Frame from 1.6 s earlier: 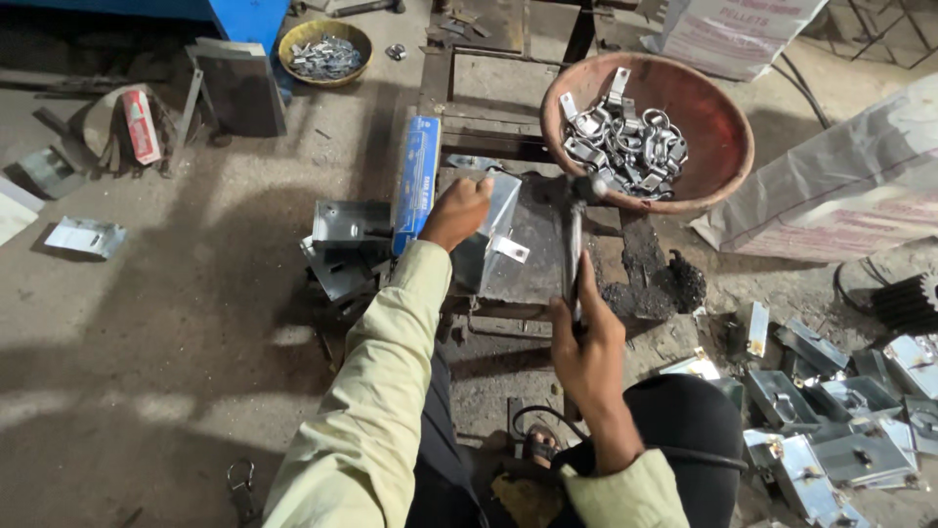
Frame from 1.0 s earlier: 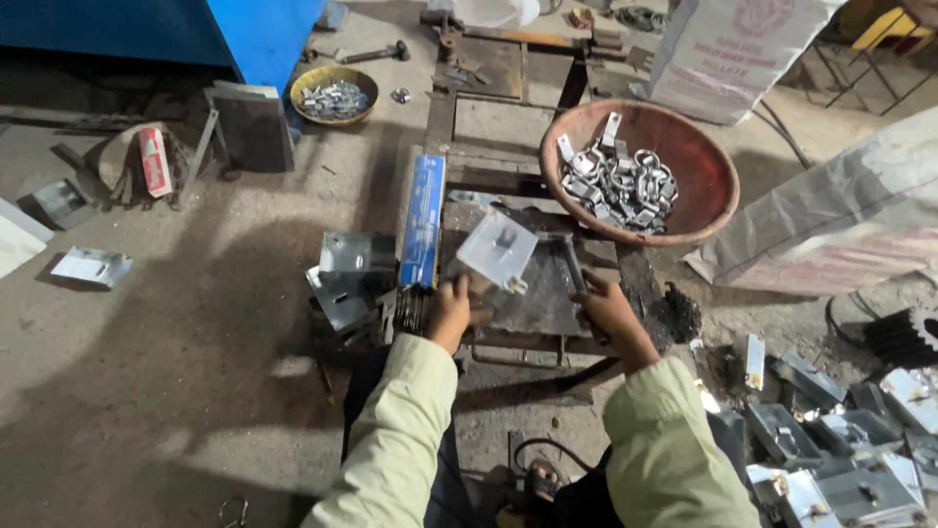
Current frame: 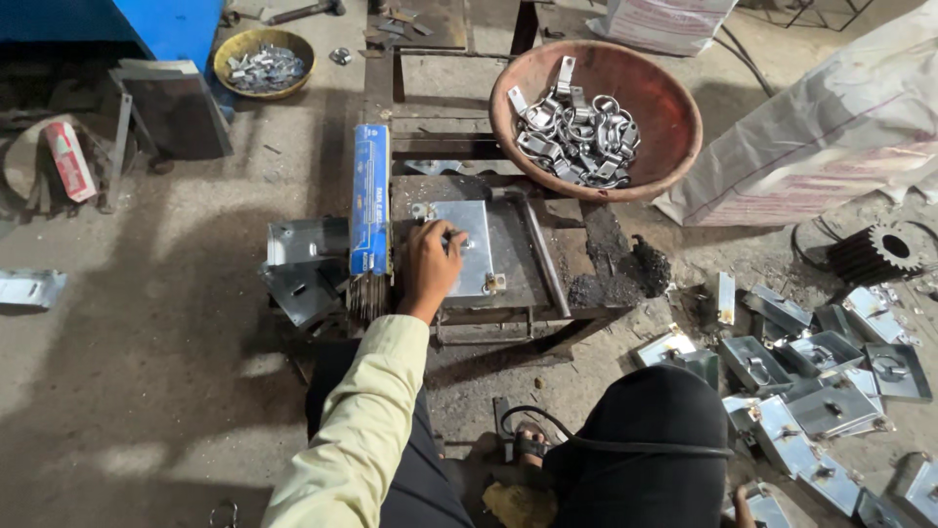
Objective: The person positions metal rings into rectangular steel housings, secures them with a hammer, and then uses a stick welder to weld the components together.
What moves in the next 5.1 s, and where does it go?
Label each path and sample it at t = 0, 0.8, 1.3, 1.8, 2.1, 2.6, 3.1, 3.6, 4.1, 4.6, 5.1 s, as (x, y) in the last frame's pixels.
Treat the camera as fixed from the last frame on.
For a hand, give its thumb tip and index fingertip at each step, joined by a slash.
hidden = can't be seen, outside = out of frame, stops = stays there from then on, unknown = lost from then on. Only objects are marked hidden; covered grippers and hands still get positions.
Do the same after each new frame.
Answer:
red and black electrode holder: hidden (761, 306) (684, 312) (683, 316) (685, 316) (613, 337) (561, 331) (554, 331) (558, 327) (568, 328) (556, 325)
left hand: (462, 234)/(453, 236) (463, 231)/(461, 215) (458, 235)/(454, 229) (458, 236)/(453, 227) (453, 235)/(456, 229) (453, 235)/(452, 228) stops

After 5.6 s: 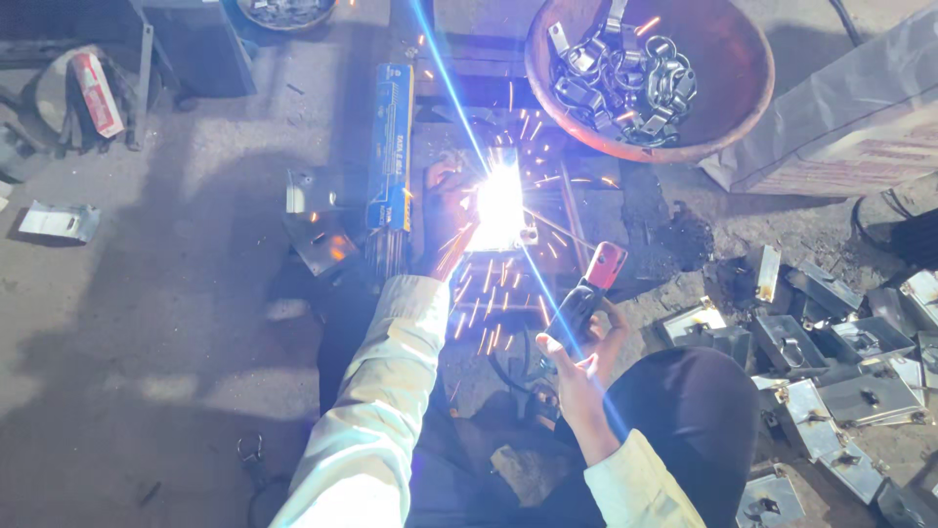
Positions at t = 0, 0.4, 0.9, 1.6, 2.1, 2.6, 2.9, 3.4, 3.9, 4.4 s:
steel housing with ring: (488, 199) (486, 201) (486, 201) (502, 190) (508, 211) (529, 244) (509, 239) (512, 204) stops
red and black electrode holder: (586, 296) (616, 304) (820, 370) hidden hidden hidden hidden hidden (657, 269) (618, 283)
left hand: (476, 187)/(481, 178) (483, 186)/(484, 176) (487, 188)/(483, 181) (535, 241)/(461, 213) (421, 246)/(495, 245) (454, 286)/(532, 289) (445, 278)/(515, 282) (469, 244)/(449, 166) (449, 244)/(435, 194) (415, 229)/(399, 213)
right hand: (543, 338)/(598, 299) (558, 330)/(631, 302) (826, 392)/(797, 379) (776, 421)/(784, 415) (640, 366)/(655, 343) (563, 311)/(626, 251) (876, 446)/(871, 421) (800, 412)/(767, 391) (613, 297)/(688, 260) (568, 315)/(639, 274)

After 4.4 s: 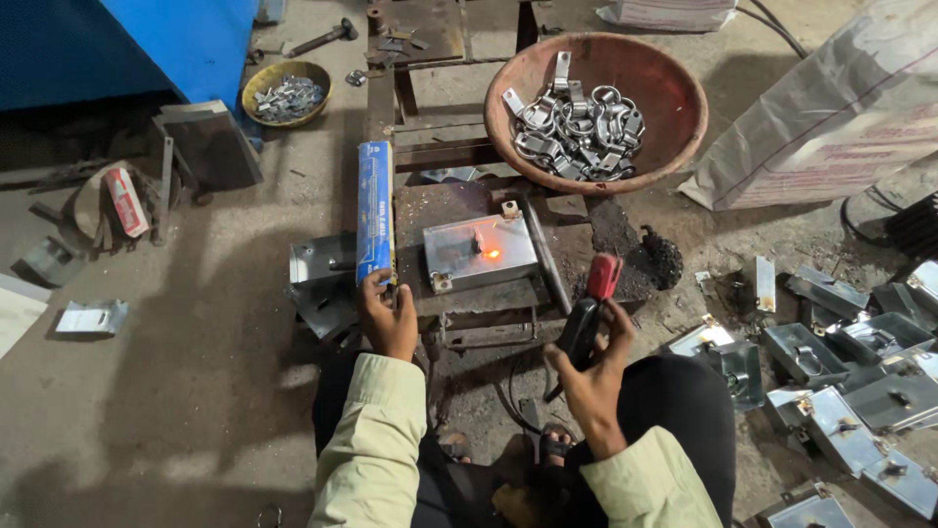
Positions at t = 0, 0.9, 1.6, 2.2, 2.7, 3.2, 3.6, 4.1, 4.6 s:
red and black electrode holder: (589, 312) (573, 314) (577, 312) (572, 312) (577, 321) (444, 346) (441, 340) (435, 338) (429, 335)
left hand: (404, 287)/(388, 275) (390, 282)/(381, 271) (392, 283)/(384, 273) (390, 283)/(383, 273) (374, 280)/(376, 273) (333, 293)/(342, 281) (331, 289)/(336, 279) (322, 291)/(330, 280) (321, 288)/(331, 281)
right hand: (547, 348)/(607, 302) (538, 353)/(590, 304) (544, 349)/(593, 300) (547, 344)/(596, 297) (534, 378)/(594, 315) (459, 406)/(451, 349) (453, 398)/(445, 339) (449, 396)/(439, 334) (445, 394)/(435, 333)

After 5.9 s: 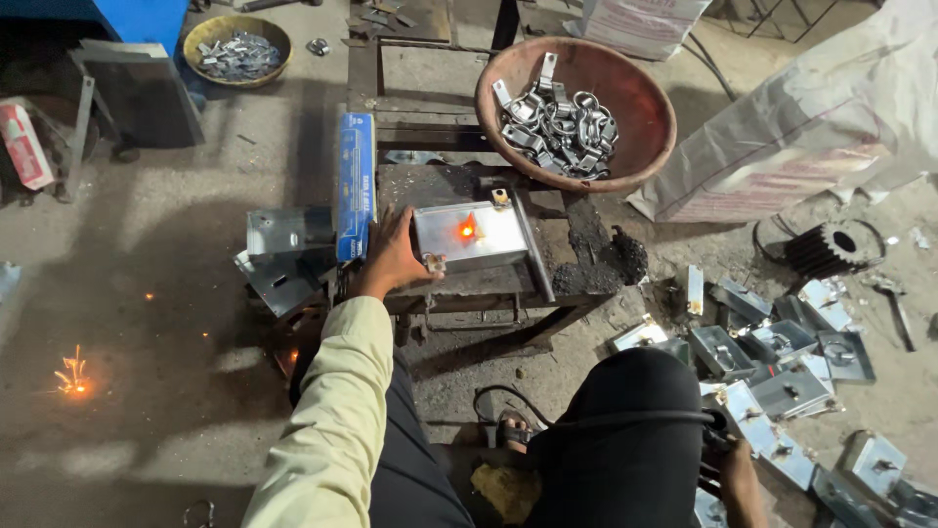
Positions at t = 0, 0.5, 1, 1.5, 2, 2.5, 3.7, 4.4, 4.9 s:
steel housing with ring: (469, 235) (533, 231) hidden hidden hidden hidden hidden hidden hidden
rectangular steel housing: (287, 230) (287, 230) (287, 230) (289, 225) (294, 247) (256, 274) (467, 246) (472, 284) (467, 279)
metal ring with tab: hidden hidden hidden hidden hidden hidden hidden (543, 120) (562, 216)
left hand: (445, 280)/(408, 204) (521, 265)/(505, 256) (416, 264)/(414, 254) (303, 281)/(300, 270) (306, 293)/(300, 283) (204, 289)/(205, 280) (495, 318)/(501, 289) (481, 355)/(487, 335) (504, 349)/(510, 329)
right hand: (735, 431)/(712, 432) (652, 397)/(655, 386) (591, 387)/(592, 380) (592, 386)/(594, 378) (578, 377)/(578, 366) (571, 389)/(572, 379) (562, 179)/(568, 156) (523, 148)/(537, 132) (559, 215)/(564, 196)

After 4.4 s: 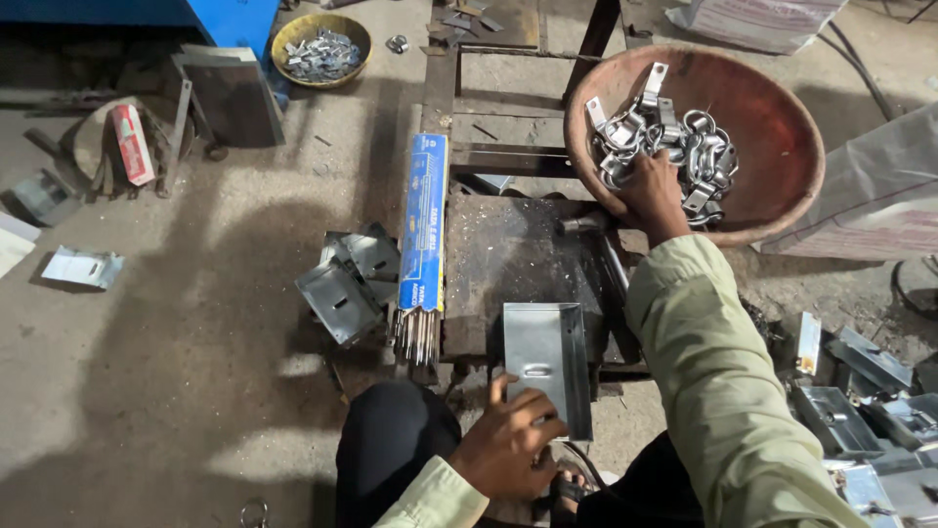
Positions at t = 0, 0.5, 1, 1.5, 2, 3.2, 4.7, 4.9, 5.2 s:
metal-handled hammer: (611, 261) (611, 261) (611, 261) (611, 261) (614, 266) (689, 494) (720, 375) outside (612, 403)
rectangular steel housing: (544, 367) (539, 374) (533, 362) (536, 360) (546, 365) (549, 354) (565, 352) stops
metal ring with tab: (645, 158) (667, 306) (545, 380) (534, 372) (539, 378) (552, 366) (568, 369) stops
left hand: (547, 461)/(556, 438) (577, 469)/(587, 452) (569, 466)/(582, 440) (555, 435)/(550, 399) (533, 428)/(548, 417) (564, 435)/(560, 404) (561, 422)/(564, 415) (568, 435)/(570, 411) (557, 433)/(564, 401)
right hand: (616, 189)/(635, 170) (664, 309)/(672, 282) (541, 359)/(553, 349) (513, 355)/(544, 356) (610, 311)/(623, 313) outside (714, 459)/(701, 450) outside (660, 472)/(659, 445)

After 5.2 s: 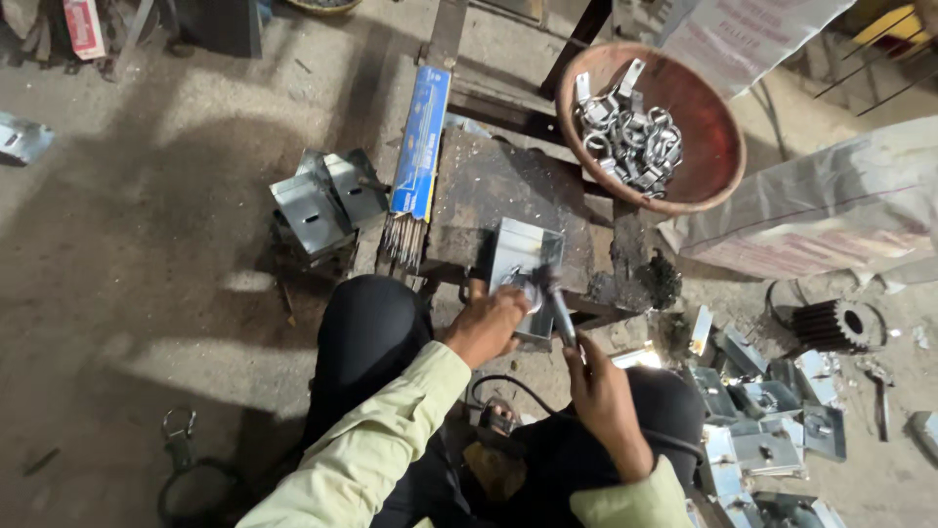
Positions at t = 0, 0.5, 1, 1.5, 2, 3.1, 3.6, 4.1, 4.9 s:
metal-handled hammer: (561, 315) (725, 301) (614, 278) (634, 287) (617, 227) (577, 231) (628, 236) stops
rectangular steel housing: (523, 276) (522, 270) (534, 229) (496, 189) (501, 182) (483, 171) (499, 203) (488, 207) (487, 209)
metal ring with tab: (522, 287) (516, 285) (513, 245) (511, 210) (513, 208) (504, 192) (499, 202) stops
left hand: (511, 339)/(521, 312) (517, 336)/(517, 316) (541, 244)/(530, 248) (507, 138)/(492, 148) (514, 132)/(494, 146) (479, 128)/(470, 147) (479, 207)/(474, 197) (493, 197)/(492, 183) (487, 195)/(489, 187)
right hand: (593, 367)/(594, 349) (669, 344)/(677, 346) (585, 310)/(587, 297) (573, 328)/(592, 299) (568, 287)/(578, 256) (548, 242)/(566, 217) (734, 457)/(758, 443) (679, 479)/(665, 471) (533, 321)/(592, 290)

